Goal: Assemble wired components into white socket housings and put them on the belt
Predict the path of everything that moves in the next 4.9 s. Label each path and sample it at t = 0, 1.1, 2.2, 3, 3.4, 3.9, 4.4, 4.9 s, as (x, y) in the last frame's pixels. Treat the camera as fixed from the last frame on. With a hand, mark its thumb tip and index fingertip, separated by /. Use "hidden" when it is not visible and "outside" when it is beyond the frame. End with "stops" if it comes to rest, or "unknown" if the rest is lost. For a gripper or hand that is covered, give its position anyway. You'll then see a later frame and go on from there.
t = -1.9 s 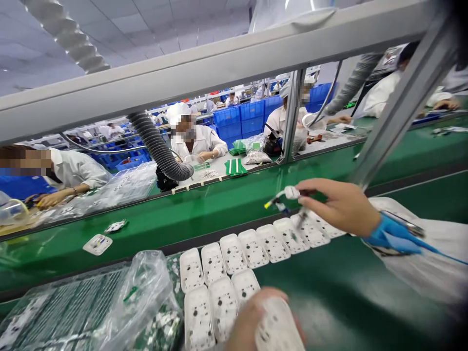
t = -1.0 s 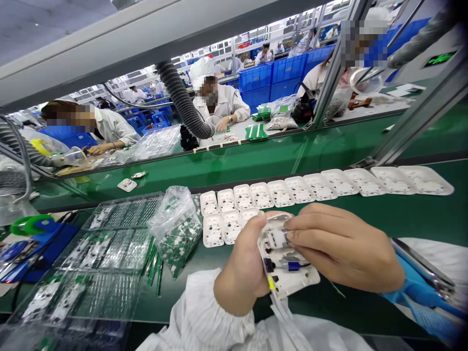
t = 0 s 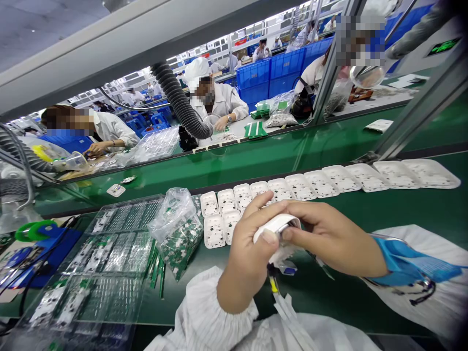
white socket housing: (278, 237) (275, 214) (280, 222) (268, 235) (272, 234) (276, 234) (274, 240) (264, 208)
wired component with small circuit board: (284, 252) (281, 219) (290, 226) (282, 223) (285, 224) (282, 232) (273, 229) (266, 204)
left hand: (279, 228)/(288, 207) (269, 213)/(262, 229) (281, 223)/(286, 206) (282, 231)/(277, 207) (286, 231)/(280, 209) (271, 215)/(275, 205) (258, 206)/(265, 204) (254, 181)/(260, 182)
right hand: (279, 226)/(281, 235) (288, 223)/(282, 231) (276, 243)/(288, 246) (288, 251)/(287, 253) (286, 246)/(291, 262) (307, 241)/(298, 255) (301, 238)/(284, 240) (309, 226)/(300, 212)

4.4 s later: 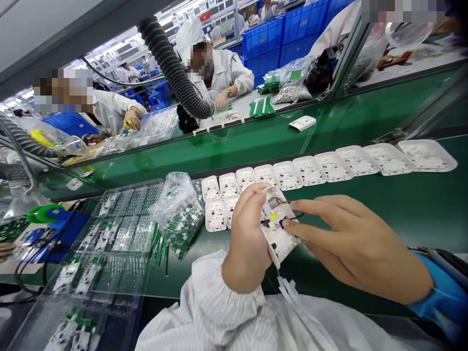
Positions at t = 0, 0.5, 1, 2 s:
white socket housing: (278, 228) (267, 193) (220, 130) (201, 138)
wired component with small circuit board: (277, 216) (270, 189) (222, 122) (203, 134)
white socket housing: (302, 123) (302, 123) (302, 123) (294, 201)
left hand: (262, 192)/(270, 190) (258, 163)/(265, 165) (220, 113)/(217, 115) (332, 288)/(337, 294)
right hand: (310, 227)/(290, 228) (320, 213)/(309, 198) (290, 141)/(290, 143) (298, 215)/(294, 215)

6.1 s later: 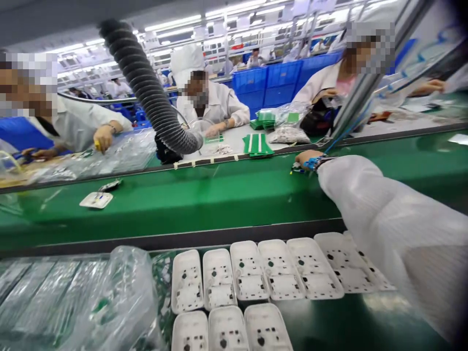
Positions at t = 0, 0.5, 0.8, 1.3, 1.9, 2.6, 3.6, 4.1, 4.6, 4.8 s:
wired component with small circuit board: (298, 168) (357, 130) hidden hidden hidden hidden hidden hidden hidden hidden
right hand: (292, 153)/(289, 157) (364, 129)/(353, 137) unknown

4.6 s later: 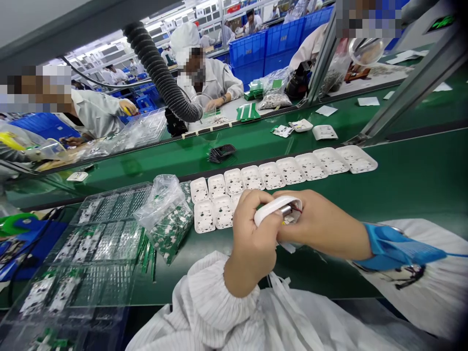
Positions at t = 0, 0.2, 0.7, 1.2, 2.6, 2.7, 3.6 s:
white socket housing: (279, 211) (277, 212) (265, 218) (267, 219) (255, 204) (234, 171) (178, 148)
wired component with small circuit board: (288, 213) (287, 214) (269, 215) (269, 212) (255, 198) (235, 169) (182, 145)
white socket housing: (325, 132) (325, 132) (325, 132) (325, 132) (325, 132) (325, 132) (255, 133)
left hand: (274, 211)/(279, 212) (278, 213)/(291, 193) (261, 195)/(264, 184) (260, 190)/(267, 185) (244, 172)/(252, 177) (224, 149)/(232, 152) (257, 152)/(254, 149)
right hand: (272, 228)/(276, 229) (268, 229)/(284, 233) (282, 231)/(280, 237) (286, 217)/(276, 229) (289, 213)/(279, 204) (297, 200)/(293, 198) (275, 207)/(277, 219)

